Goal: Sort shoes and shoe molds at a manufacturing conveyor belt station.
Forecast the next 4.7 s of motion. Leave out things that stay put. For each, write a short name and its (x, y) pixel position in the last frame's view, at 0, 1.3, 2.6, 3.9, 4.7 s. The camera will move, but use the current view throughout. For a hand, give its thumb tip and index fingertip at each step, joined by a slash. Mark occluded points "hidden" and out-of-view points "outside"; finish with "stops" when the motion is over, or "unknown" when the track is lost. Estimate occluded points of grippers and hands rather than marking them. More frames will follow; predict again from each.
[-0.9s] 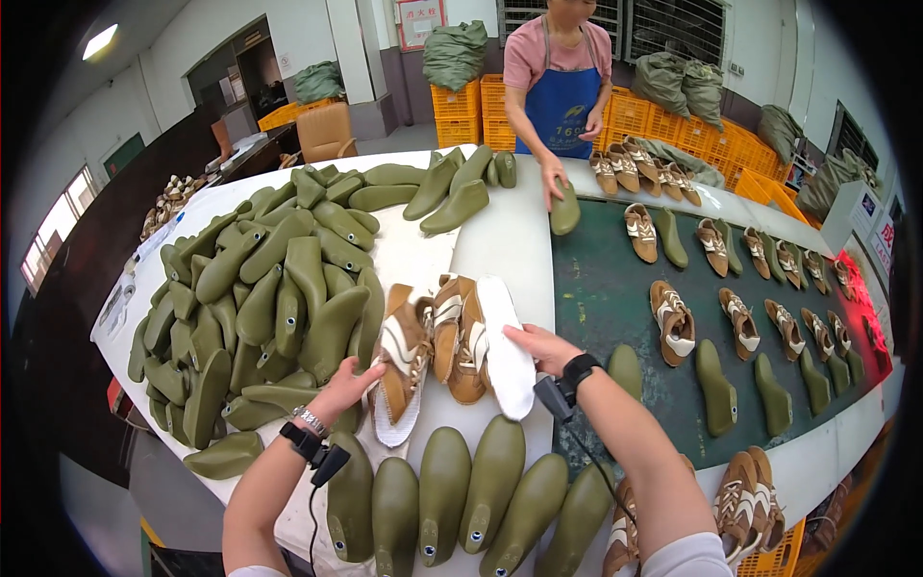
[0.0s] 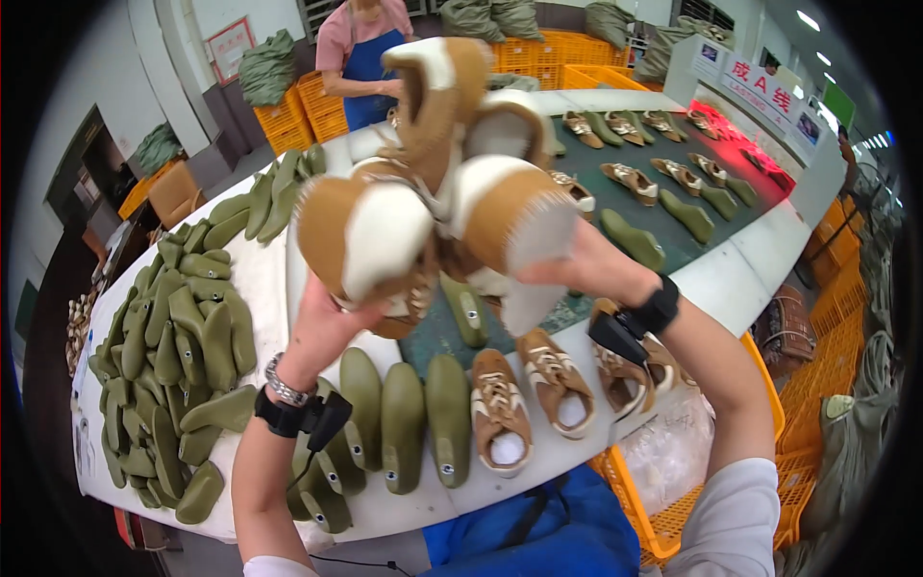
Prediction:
bunch of brown and white sneakers: (440, 202) (596, 383) (586, 387) stops
brown and white sneaker: (363, 245) (548, 434) (477, 425) (477, 425) (426, 336)
left hand: (385, 306)/(360, 237) (509, 424)/(514, 369) (439, 492)/(421, 469) (427, 466)/(407, 442) (453, 423)/(443, 410)
right hand: (520, 281)/(514, 192) (652, 427)/(670, 397) (693, 394)/(694, 384) (648, 412)/(650, 407) (643, 415)/(645, 409)

